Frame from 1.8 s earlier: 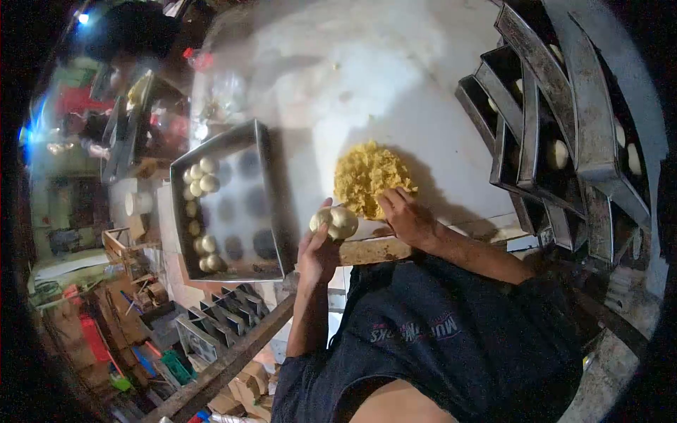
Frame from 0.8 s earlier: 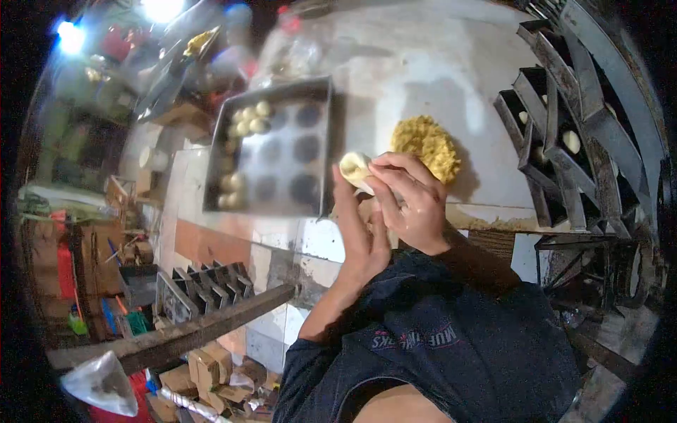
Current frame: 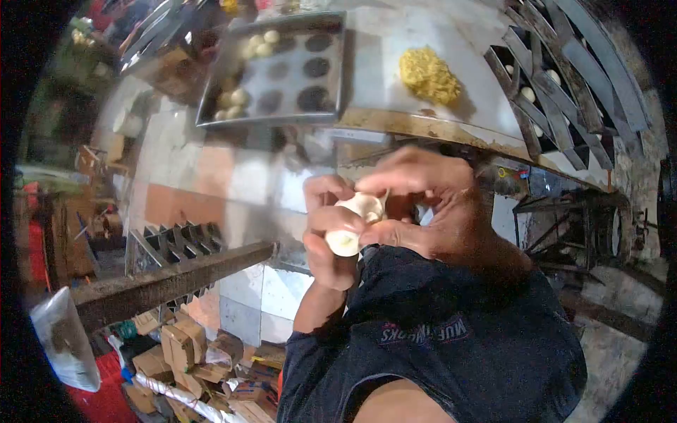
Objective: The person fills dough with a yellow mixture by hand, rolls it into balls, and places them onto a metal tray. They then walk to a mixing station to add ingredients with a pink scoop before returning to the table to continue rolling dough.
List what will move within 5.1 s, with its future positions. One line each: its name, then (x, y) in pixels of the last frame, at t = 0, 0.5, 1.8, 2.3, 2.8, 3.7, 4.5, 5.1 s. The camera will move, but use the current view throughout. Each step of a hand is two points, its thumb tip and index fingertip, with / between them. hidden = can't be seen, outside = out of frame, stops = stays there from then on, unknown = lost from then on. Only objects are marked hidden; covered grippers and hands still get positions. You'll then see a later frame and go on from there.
pale dough ball: (353, 222) (548, 147) hidden hidden hidden hidden hidden hidden
pale dough ball: (239, 97) (239, 97) (239, 97) (375, 101) (479, 126) (384, 173) (379, 108) (372, 103)
left hand: (320, 246)/(354, 207) (596, 162)/(582, 134) (410, 80)/(404, 73) (252, 85)/(237, 86) (534, 85)/(513, 44) (405, 120)/(413, 122) (453, 43)/(451, 45) (461, 27)/(435, 15)
right hand: (375, 226)/(374, 197) (566, 158)/(564, 141) unknown

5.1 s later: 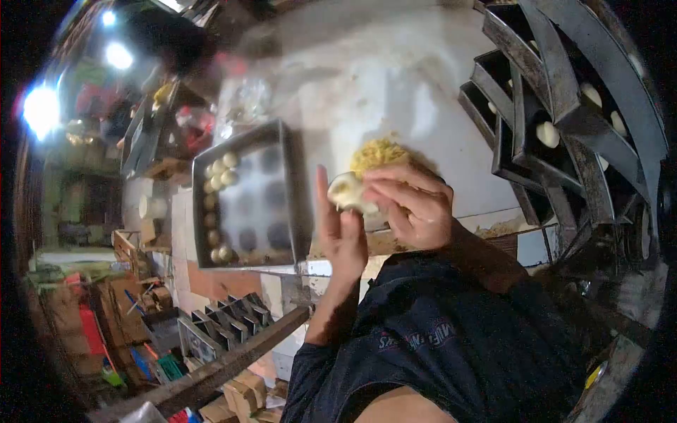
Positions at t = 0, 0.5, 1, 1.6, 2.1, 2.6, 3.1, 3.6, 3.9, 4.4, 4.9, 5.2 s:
pale dough ball: (350, 192) (313, 327) (332, 354) (595, 264) hidden hidden hidden hidden hidden hidden hidden hidden
pale dough ball: (227, 178) (227, 178) (227, 178) (227, 178) (227, 178) (227, 178) (233, 169) (452, 209) (456, 307) (334, 328) (350, 229) (362, 199)
left hand: (354, 208)/(333, 168) (317, 349)/(286, 344) (330, 413)/(275, 392) (617, 237)/(616, 226) unknown
right hand: (368, 191)/(372, 177) (303, 369)/(290, 362) (331, 399)/(319, 402) (625, 309)/(644, 287) unknown

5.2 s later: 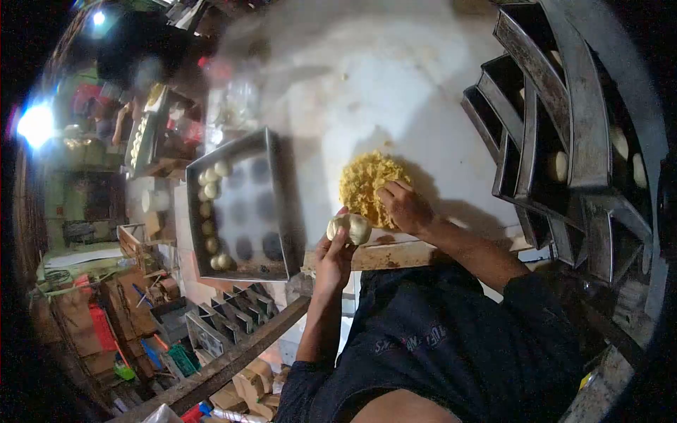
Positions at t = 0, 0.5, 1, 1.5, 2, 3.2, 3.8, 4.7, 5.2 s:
pale dough ball: (349, 228) (348, 193) (283, 301) (290, 389) (328, 414) hidden hidden hidden hidden
pale dough ball: (212, 190) (212, 190) (212, 190) (212, 190) (212, 190) (212, 190) (212, 190) (430, 197) (381, 238)
left hand: (341, 227)/(347, 209) (351, 191)/(360, 180) (299, 326)/(266, 289) (313, 383)/(278, 388) outside/(301, 410) (601, 356)/(601, 330) (212, 198)/(218, 196) (429, 267)/(403, 205) (371, 340)/(369, 308)
right hand: (385, 200)/(379, 185) (371, 200)/(362, 182) (299, 312)/(292, 307) (298, 404)/(284, 398) outside unknown

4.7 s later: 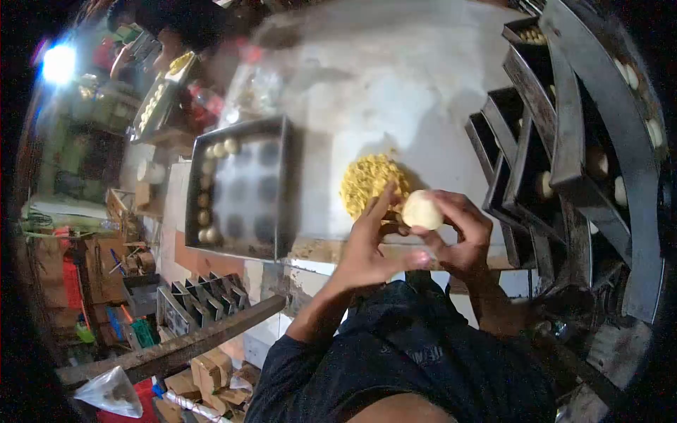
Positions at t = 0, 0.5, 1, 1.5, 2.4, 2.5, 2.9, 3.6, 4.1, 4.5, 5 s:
pale dough ball: (422, 211) (366, 250) (352, 263) (347, 221) (325, 207) (312, 218) (286, 301) (290, 254) (238, 255) (239, 230) (233, 189)
left hand: (422, 245)/(405, 188) (356, 314)/(358, 283) (299, 290)/(314, 281) (332, 196)/(330, 179) (296, 223)/(293, 198) (291, 250)/(269, 226) (238, 348)/(231, 313) (218, 260)/(252, 247) (211, 222)/(210, 211) (221, 223)/(223, 217) (204, 216)/(199, 215)
right hand: (414, 236)/(421, 199) (345, 289)/(345, 275) (345, 233)/(346, 225) (393, 163)/(394, 153) (318, 219)/(320, 207) (285, 251)/(290, 235) (240, 334)/(237, 321) (253, 247)/(252, 227) (216, 228)/(220, 224) (194, 221)/(192, 216) (212, 205)/(209, 187)

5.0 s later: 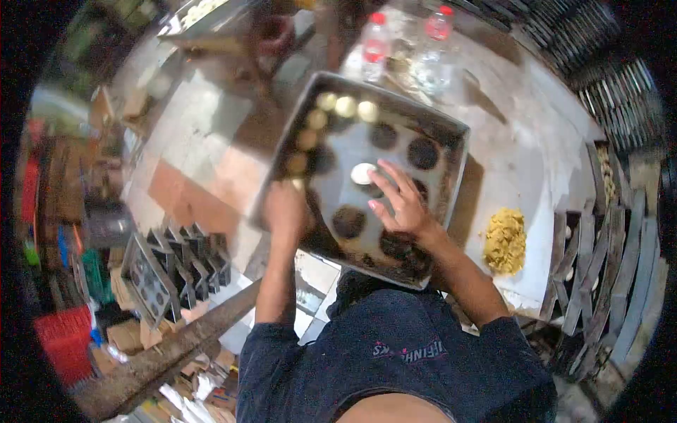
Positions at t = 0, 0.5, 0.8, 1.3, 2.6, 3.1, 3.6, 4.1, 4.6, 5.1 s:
pale dough ball: (294, 186) (514, 239) (533, 289) (460, 316) (510, 244) (433, 355) (441, 339) (503, 287) (390, 255) (404, 194)
left hand: (302, 191)/(291, 186) (524, 248)/(517, 219) (552, 306)/(548, 258) (461, 321)/(468, 313) (533, 254)/(527, 235) (455, 393)/(456, 353) (469, 374)/(469, 341) (554, 315)/(546, 256) (411, 249)/(408, 242) (304, 167)/(290, 166)
right hand: (375, 201)/(376, 171) (527, 260)/(540, 230) (550, 284)/(552, 275) (492, 296)/(486, 292) (540, 261)/(545, 246) (470, 375)/(483, 368) (474, 372)/(491, 363) (548, 300)/(558, 292) (420, 267)/(420, 245) (400, 209)/(407, 179)

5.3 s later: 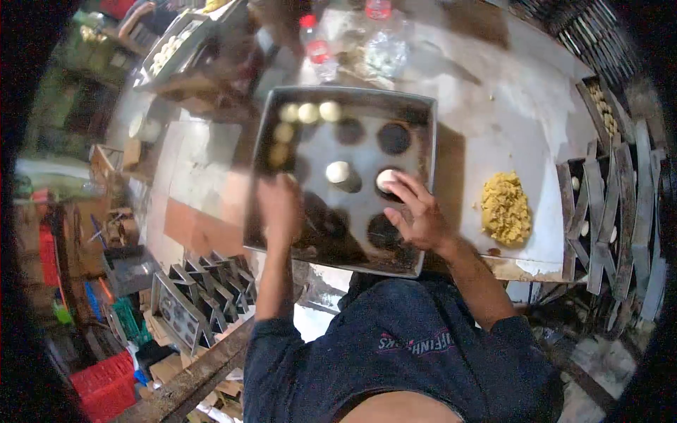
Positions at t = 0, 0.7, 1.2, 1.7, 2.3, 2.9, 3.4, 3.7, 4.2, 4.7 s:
pale dough ball: (284, 182) (519, 240) (441, 301) (478, 247) (508, 194) (444, 339) (425, 365) (485, 306) (404, 261) (327, 225)
left hand: (296, 184)/(288, 179) (535, 255)/(525, 215) (446, 303)/(454, 292) (492, 250)/(486, 224) (524, 193)/(515, 176) (460, 363)/(452, 332) (403, 394)/(426, 367) (517, 327)/(488, 301) (418, 247)/(409, 242) (285, 256)/(275, 240)
right hand: (390, 206)/(390, 179) (540, 237)/(535, 224) (463, 289)/(457, 281) (504, 218)/(507, 206) (532, 201)/(527, 192) (464, 350)/(467, 326) (439, 375)/(450, 363) (504, 320)/(520, 314) (443, 268)/(435, 251) (331, 243)/(316, 217)

